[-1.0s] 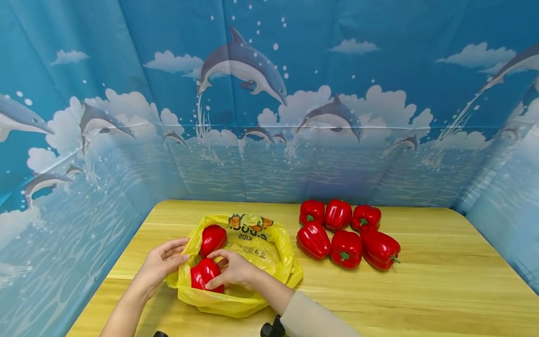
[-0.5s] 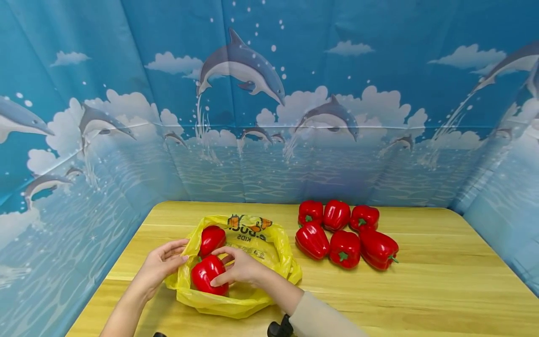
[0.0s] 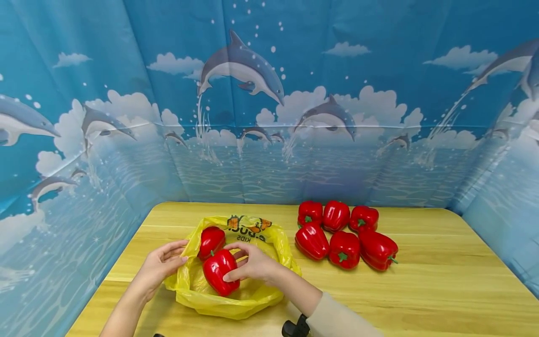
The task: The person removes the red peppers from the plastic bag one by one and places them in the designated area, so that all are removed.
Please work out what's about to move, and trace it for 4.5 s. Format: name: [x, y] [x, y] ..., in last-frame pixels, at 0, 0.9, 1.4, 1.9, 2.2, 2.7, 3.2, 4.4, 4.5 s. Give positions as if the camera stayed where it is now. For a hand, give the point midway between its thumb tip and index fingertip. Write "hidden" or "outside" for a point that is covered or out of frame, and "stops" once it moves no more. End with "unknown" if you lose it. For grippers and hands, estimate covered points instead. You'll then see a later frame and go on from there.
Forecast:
red bell pepper: [221, 272] [246, 266] [270, 263] [291, 262] [304, 263] [316, 268] [323, 271] stops
right hand: [232, 262] [260, 253] [283, 252] [306, 251] [318, 252] [330, 258] [337, 262] stops

